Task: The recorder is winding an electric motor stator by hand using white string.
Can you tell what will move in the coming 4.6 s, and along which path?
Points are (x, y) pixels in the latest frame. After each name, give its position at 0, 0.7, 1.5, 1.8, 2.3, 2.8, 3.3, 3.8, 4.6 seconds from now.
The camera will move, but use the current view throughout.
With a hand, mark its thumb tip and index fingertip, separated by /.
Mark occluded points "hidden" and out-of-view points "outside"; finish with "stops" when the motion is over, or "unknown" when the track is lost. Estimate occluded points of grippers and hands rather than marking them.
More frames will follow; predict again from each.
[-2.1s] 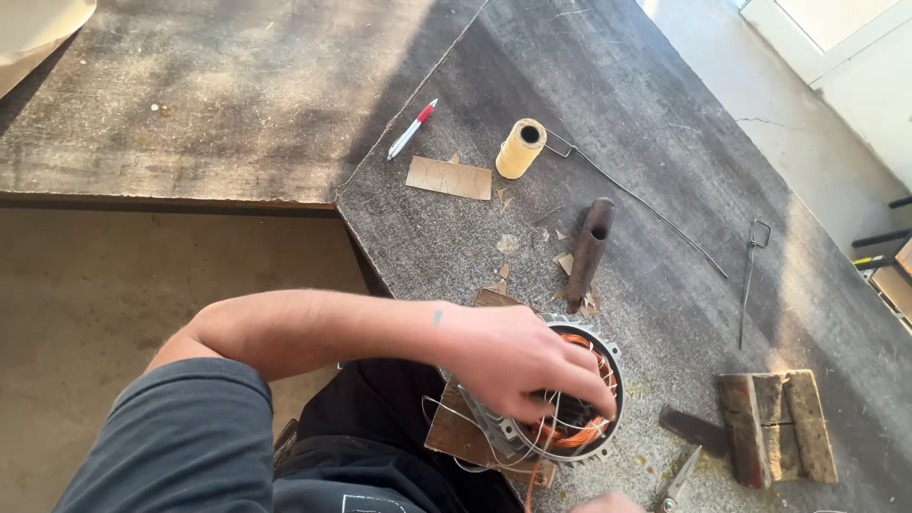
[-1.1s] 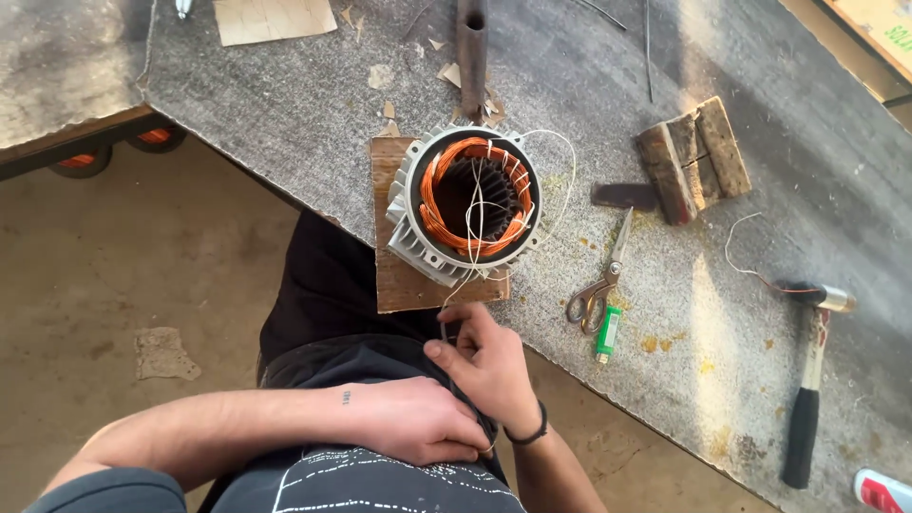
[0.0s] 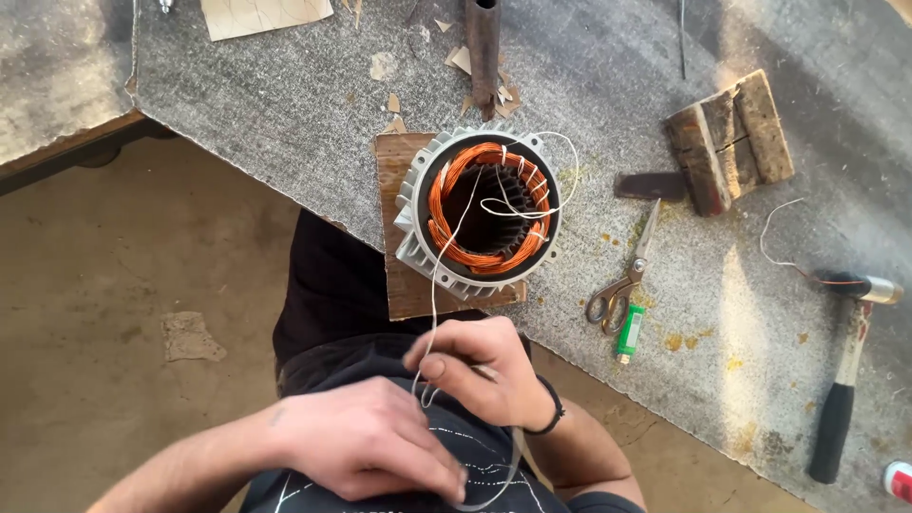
white string: (433, 306) (434, 291) (497, 306) (528, 319) (463, 320) (489, 251) (489, 254) (490, 263) (491, 269)
copper wire needle: hidden hidden (531, 480) (530, 454) (526, 402) (521, 331) (515, 276) (457, 234) (557, 213)
left hand: (416, 488)/(442, 498) (491, 176)/(500, 169) (481, 157)/(485, 147) (487, 153)/(485, 142) (492, 164)/(501, 133) (501, 353)/(499, 323) (471, 259)/(474, 257) (423, 231)/(437, 244) (432, 229)/(444, 219)
right hand: (425, 365)/(417, 360) (428, 382)/(432, 380) (527, 509)/(538, 490) (631, 477)/(629, 455) (672, 409)/(688, 356) (517, 362)/(525, 263) (588, 345)/(567, 315) (497, 306)/(516, 292) (561, 236)/(568, 243)

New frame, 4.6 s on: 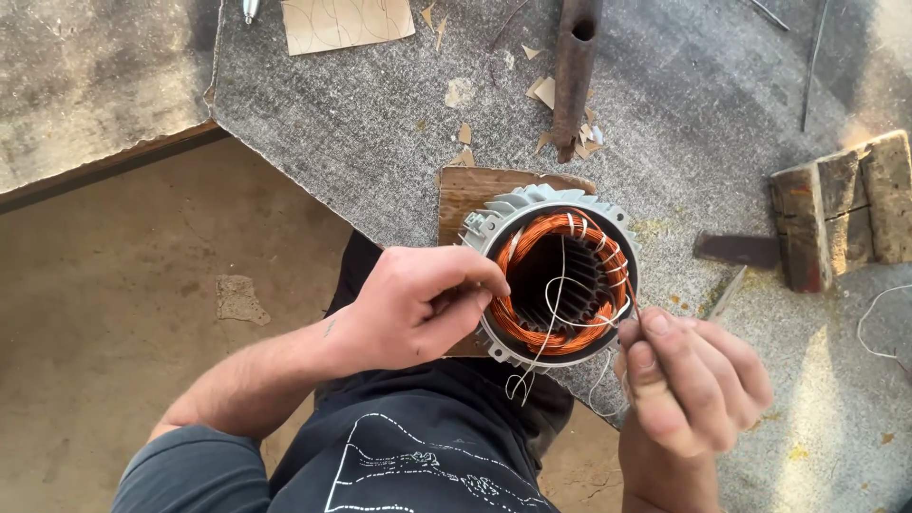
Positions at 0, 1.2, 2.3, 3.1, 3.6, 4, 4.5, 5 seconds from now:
white string: (542, 349) (552, 342) (556, 339) (550, 330) (563, 314) (600, 324) (513, 380) (513, 379)
copper wire needle: (633, 302) (618, 259) (580, 192) hidden hidden hidden hidden (548, 267)
left hand: (484, 293)/(499, 287) (454, 305)/(474, 309) (511, 315)/(516, 299) (534, 259)/(538, 247) (548, 281)/(543, 270) (554, 351)/(535, 331) (535, 343)/(529, 323) (485, 277)/(497, 255)
right hand: (631, 330)/(638, 346) (621, 284)/(648, 310) (595, 180)/(616, 184) (558, 191)/(576, 181) (612, 209)/(639, 140) (651, 324)/(662, 313) (547, 306)/(545, 279) (554, 304)/(561, 287)

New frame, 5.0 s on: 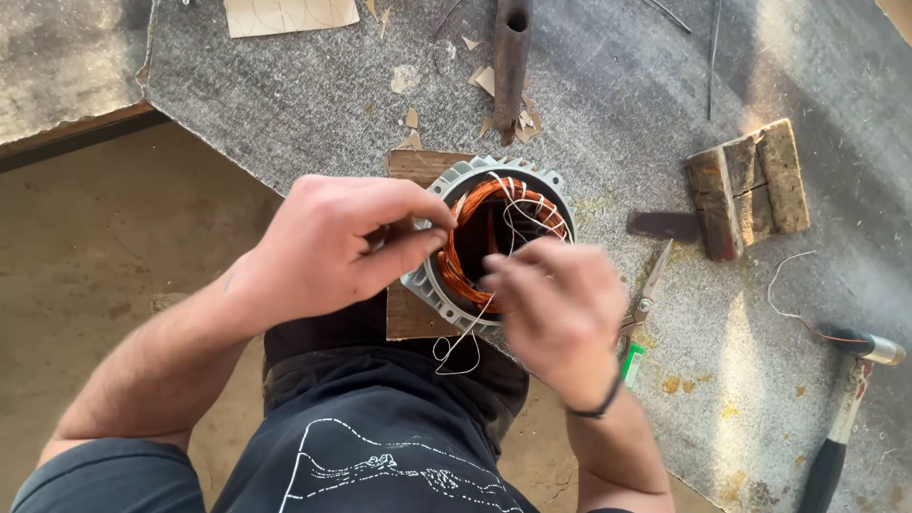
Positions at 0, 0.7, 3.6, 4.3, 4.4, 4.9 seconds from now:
white string: (467, 331) (489, 289) hidden (565, 294) (563, 295) (560, 300)
copper wire needle: (492, 235) (522, 337) hidden (490, 381) (482, 385) (490, 369)
left hand: (435, 240)/(444, 217) (487, 203)/(515, 164) (495, 238)/(529, 202) (484, 416)/(479, 383) (478, 400)/(468, 377) (466, 361)/(456, 349)
right hand: (500, 269)/(505, 251) (576, 369)/(569, 362) unknown

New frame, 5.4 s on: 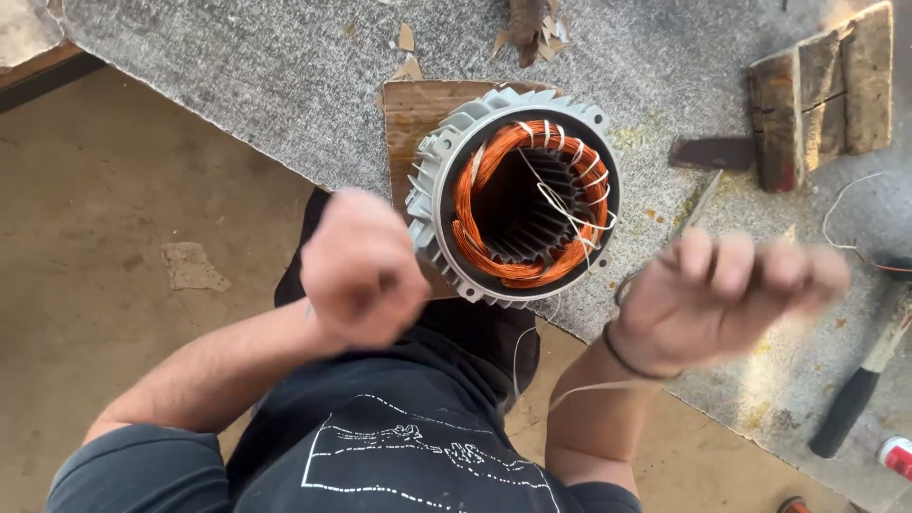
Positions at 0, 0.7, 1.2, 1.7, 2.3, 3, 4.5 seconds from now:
white string: (549, 321) (534, 339) (529, 259) (536, 323) (521, 349) (523, 310) (502, 380)
copper wire needle: (578, 318) (676, 272) (513, 352) (524, 387) (668, 206) (623, 173) (555, 239)
left hand: (427, 272)/(413, 259) (485, 109)/(540, 93) (470, 421)/(494, 361) (485, 386)/(466, 406) (477, 415)/(502, 394) (458, 450)/(489, 413) (446, 331)/(431, 333)
right hand: (821, 322)/(800, 291) (667, 317)/(657, 307) (540, 387)/(542, 373) (589, 422)/(607, 410) (675, 291)/(699, 312) (631, 225)/(653, 246) (502, 306)/(520, 276)

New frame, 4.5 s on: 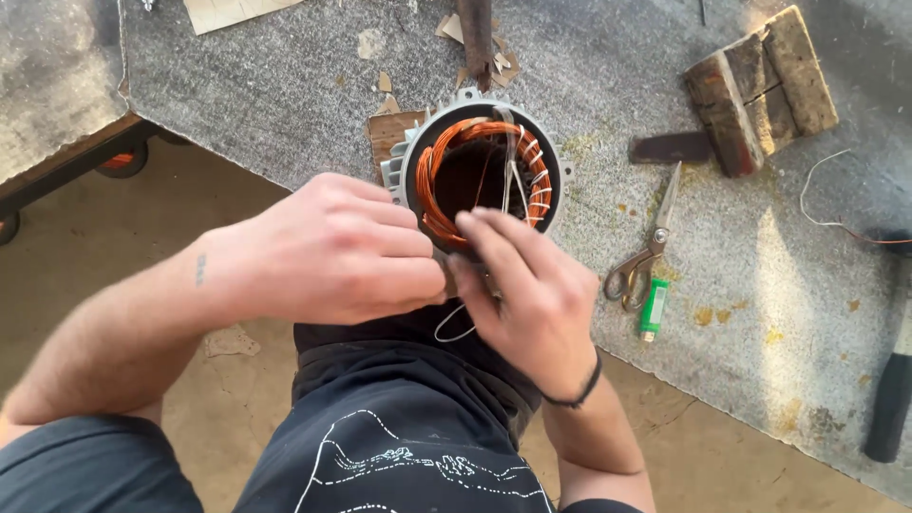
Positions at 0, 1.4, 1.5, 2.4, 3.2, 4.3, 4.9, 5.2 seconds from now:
white string: (463, 306) (491, 305) (497, 308) (454, 371) (490, 318) (484, 335) (545, 292) (535, 279)
copper wire needle: (482, 182) hidden hidden (487, 403) (455, 391) (439, 483) (637, 417) (601, 397)
left hand: (413, 271)/(400, 268) (470, 484)/(469, 470) (466, 472)/(465, 461) (484, 406)/(494, 375) (521, 215)/(517, 197) (508, 151)/(491, 129) (479, 399)/(503, 368) (501, 383)/(518, 369)
right hand: (458, 255)/(462, 216) (481, 357)/(471, 334) (483, 377)/(468, 369) (515, 354)/(495, 344) (463, 345)/(455, 359) outside/(440, 511) (663, 396)/(689, 346) (506, 395)/(509, 319)

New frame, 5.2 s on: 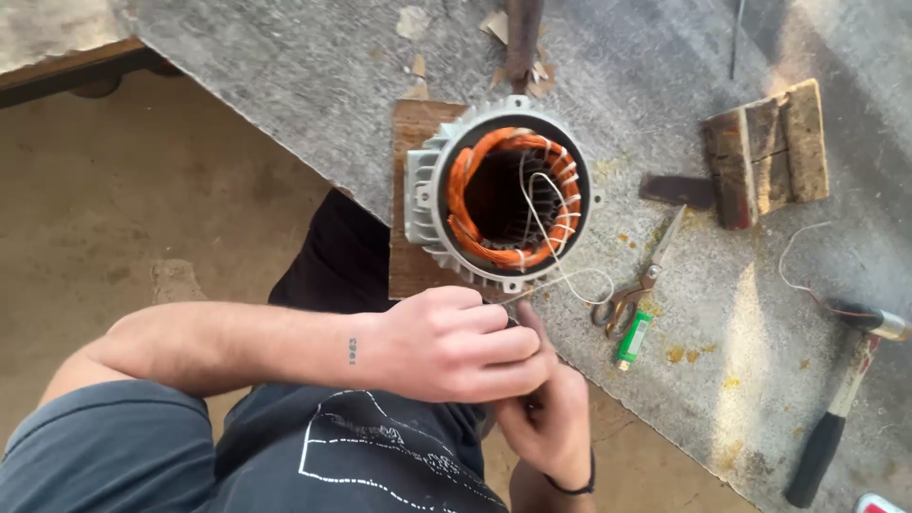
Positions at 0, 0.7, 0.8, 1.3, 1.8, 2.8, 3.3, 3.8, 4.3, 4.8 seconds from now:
white string: (563, 278) (422, 415) (426, 416) (463, 383) (471, 365) (546, 330) (558, 236) (553, 235) (567, 234) (551, 233)
copper wire needle: (599, 408) (513, 321) (519, 318) (600, 139) (588, 147) (558, 67) (540, 101) (544, 108) (548, 116) (552, 123)
left hand: (516, 375)/(538, 364) (484, 312)/(471, 296) (483, 312)/(467, 292) (453, 254)/(430, 243) (456, 258)/(440, 241) (517, 197)/(512, 171) (510, 178)/(517, 164) (509, 193)/(510, 183) (523, 208)/(532, 193) (513, 223)/(528, 208)
right hand: (505, 390)/(525, 315) (537, 416)/(559, 403) (583, 402)/(612, 401) (627, 228)/(649, 248) (594, 203)/(610, 229) (597, 69)/(610, 77) (551, 97)/(567, 93) (558, 95)/(570, 84) (559, 105)/(572, 103) (606, 145)/(619, 92)

